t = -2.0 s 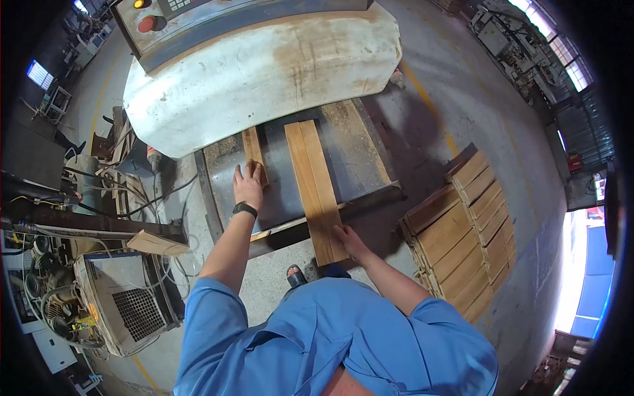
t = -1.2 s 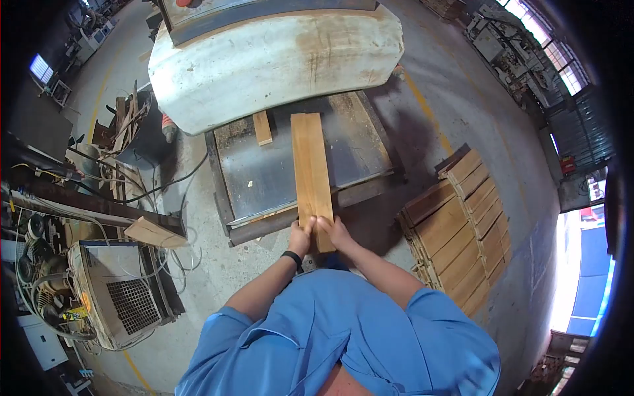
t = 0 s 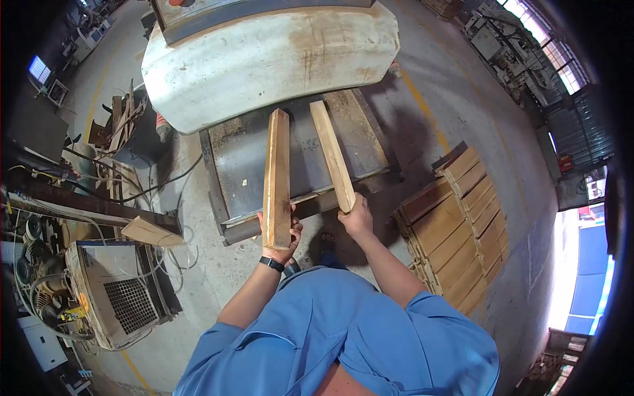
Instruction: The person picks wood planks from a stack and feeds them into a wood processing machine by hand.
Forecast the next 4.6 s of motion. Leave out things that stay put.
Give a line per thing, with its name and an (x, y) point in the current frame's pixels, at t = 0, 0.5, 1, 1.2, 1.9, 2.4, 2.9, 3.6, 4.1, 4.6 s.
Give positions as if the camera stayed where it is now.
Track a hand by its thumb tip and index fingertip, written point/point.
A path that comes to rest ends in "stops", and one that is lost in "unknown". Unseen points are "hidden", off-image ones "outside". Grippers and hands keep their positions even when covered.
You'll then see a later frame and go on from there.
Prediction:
light wood plank: (277, 176) (280, 177) (293, 168) (295, 167) (299, 139) (298, 116) (299, 109) (294, 99) hidden hidden
light wood plank: (333, 155) (319, 165) (316, 164) (315, 164) (315, 135) (312, 107) (312, 100) (309, 98) hidden hidden
left hand: (258, 211)/(292, 207) (278, 217)/(289, 216) (303, 210)/(296, 205) (311, 216)/(298, 205) (304, 193)/(288, 179) (293, 206)/(287, 196) (306, 204)/(299, 196) (315, 187)/(313, 178) (352, 224)/(356, 215) (355, 329)/(364, 324)
right hand: (342, 212)/(357, 193) (335, 209)/(335, 209) (328, 204)/(325, 212) (323, 208)/(328, 208) (323, 196)/(317, 172) (312, 142)/(307, 121) (306, 126)/(303, 105) (391, 203)/(396, 197) (335, 308)/(339, 308) (331, 355)/(337, 354)

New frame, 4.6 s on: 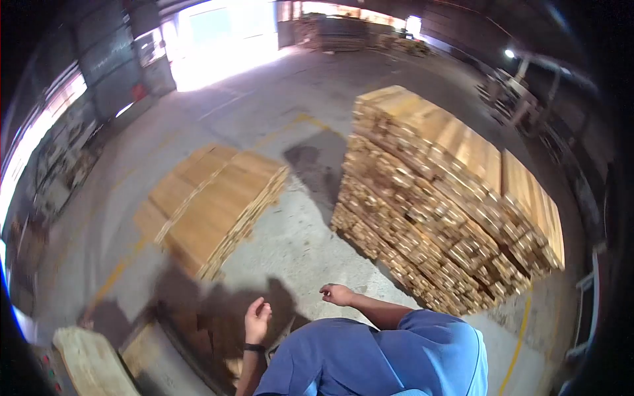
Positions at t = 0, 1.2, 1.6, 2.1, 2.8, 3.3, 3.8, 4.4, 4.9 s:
tan wood plank: hidden (515, 173) (515, 173) (515, 173) (507, 185) (500, 179) (488, 176) (475, 160) (467, 142)
pale wood plank: hidden hidden hidden hidden hidden hidden hidden (528, 187) (520, 169)
pale wood plank: hidden hidden hidden hidden hidden hidden hidden (538, 187) (529, 172)
pale wood plank: hidden (522, 179) (522, 179) (523, 182) (515, 195) (509, 197) (509, 197) (509, 197) hidden
pair of wood planks: hidden hidden hidden hidden (550, 214) (544, 234) (547, 230) (567, 191) (493, 147)
white-flecked wood plank: hidden (562, 218) (562, 218) (562, 218) (563, 228) (562, 248) (567, 242) (584, 177) (482, 119)
white-flecked wood plank: hidden (557, 211) (557, 211) (557, 211) (557, 220) (557, 240) (561, 235) (575, 178) (487, 134)
left hand: (268, 307)/(263, 299) (438, 224)/(441, 217) (450, 221)/(453, 214) (479, 212)/(484, 205) (499, 190)/(501, 204) (503, 177)/(508, 191) (488, 178)/(488, 189) (480, 166)/(481, 172) (447, 106)/(436, 108)
right hand: (323, 297)/(321, 291) (519, 212)/(524, 192) (520, 213)/(524, 193) (525, 213)/(529, 191) (548, 238)/(562, 233) (554, 270)/(551, 267) (557, 259)/(555, 262) (573, 206)/(581, 211) (499, 156)/(512, 134)

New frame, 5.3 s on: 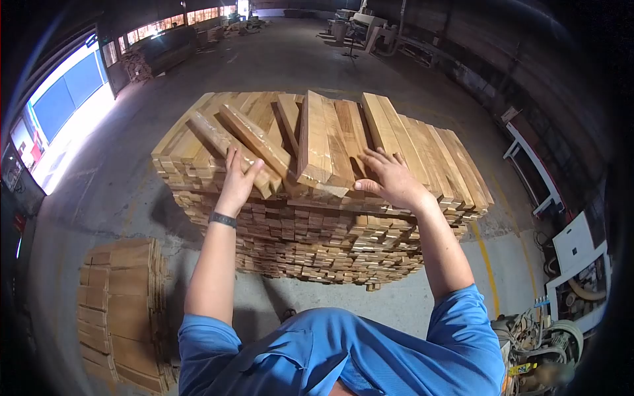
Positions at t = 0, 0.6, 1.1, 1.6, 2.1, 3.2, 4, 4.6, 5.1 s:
pale wood plank: (379, 127) (400, 145) (410, 174) (404, 194) (413, 217) outside outside outside outside
pale wood plank: (397, 129) (417, 149) (430, 177) (424, 197) (439, 224) outside outside outside outside
left hand: (261, 162)/(238, 146) (339, 236)/(336, 220) (392, 221)/(392, 224) (402, 247)/(399, 238) (393, 316)/(375, 265) outside outside unknown
right hand: (357, 188)/(365, 154) (428, 173)/(410, 177) (443, 218)/(429, 210) (426, 254)/(412, 237) (417, 320)/(399, 280) outside outside outside outside

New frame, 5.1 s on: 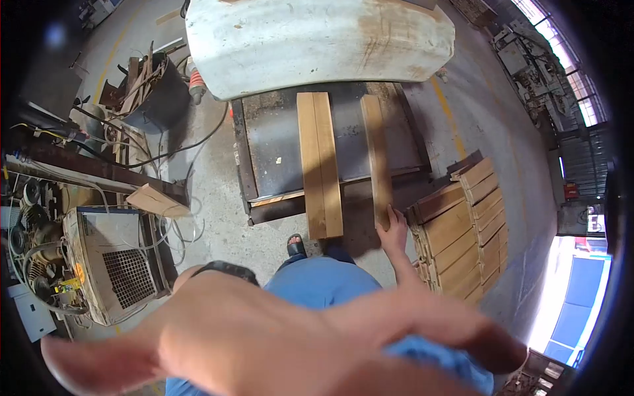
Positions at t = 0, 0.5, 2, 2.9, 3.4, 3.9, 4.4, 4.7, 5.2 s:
pale wood plank: (311, 163) (311, 163) (319, 162) (308, 163) (325, 149) (327, 140) (325, 108) (323, 101) (320, 90)
pale wood plank: (328, 162) (328, 162) (337, 161) (341, 152) (340, 149) (343, 139) (341, 112) (340, 105) (337, 97)
pale wood plank: (378, 160) (369, 118) (373, 93) (373, 93) hidden hidden hidden hidden hidden
right hand: (379, 226)/(390, 207) (372, 173)/(379, 154) (335, 217)/(339, 209) (350, 213)/(363, 192) (349, 201)/(352, 190) (387, 233)/(388, 232) (407, 247)/(407, 246) (403, 245)/(403, 245) (387, 249)/(388, 249)

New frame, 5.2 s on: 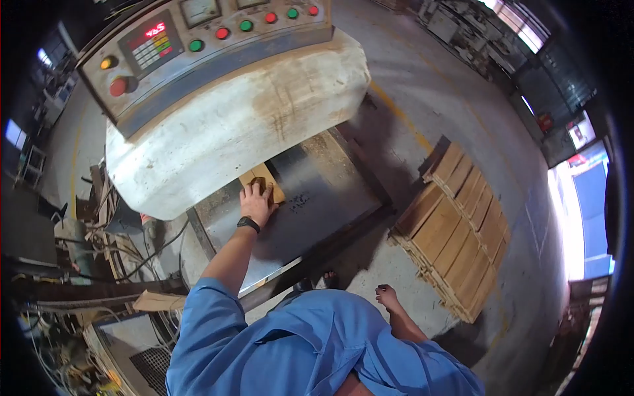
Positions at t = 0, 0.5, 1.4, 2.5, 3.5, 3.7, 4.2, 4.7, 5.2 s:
left hand: (275, 206)/(271, 184) (294, 199)/(294, 175) outside unknown
right hand: (375, 289)/(377, 287) (363, 334)/(366, 333) outside unknown

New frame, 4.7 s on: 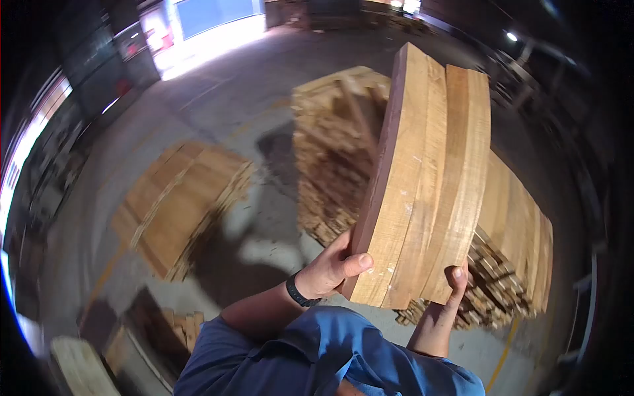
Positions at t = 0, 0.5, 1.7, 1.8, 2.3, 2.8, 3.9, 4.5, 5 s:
pair of wood planks: (401, 178) (144, 272) outside outside outside stops
brown wood plank: (446, 183) (174, 236) (148, 369) (146, 369) (148, 368) (140, 368) (143, 387) (150, 383) (139, 380)
brown wood plank: (468, 188) (148, 250) (137, 360) (134, 361) (136, 361) (127, 362) (122, 371) stops
left hand: (372, 259)/(384, 221) (139, 338)/(152, 307) outside outside (169, 395)/outside outside (152, 364)/(146, 376) (150, 363)/(148, 379) (142, 374)/(144, 370)
right hand: (459, 269)/(453, 233) (190, 294)/(192, 264) (145, 350)/(153, 348) (142, 351)/(152, 350) (144, 352)/(151, 345) (137, 353)/(147, 352) (142, 354)/(131, 352) (169, 365)/(168, 359) (145, 370)/(134, 366)

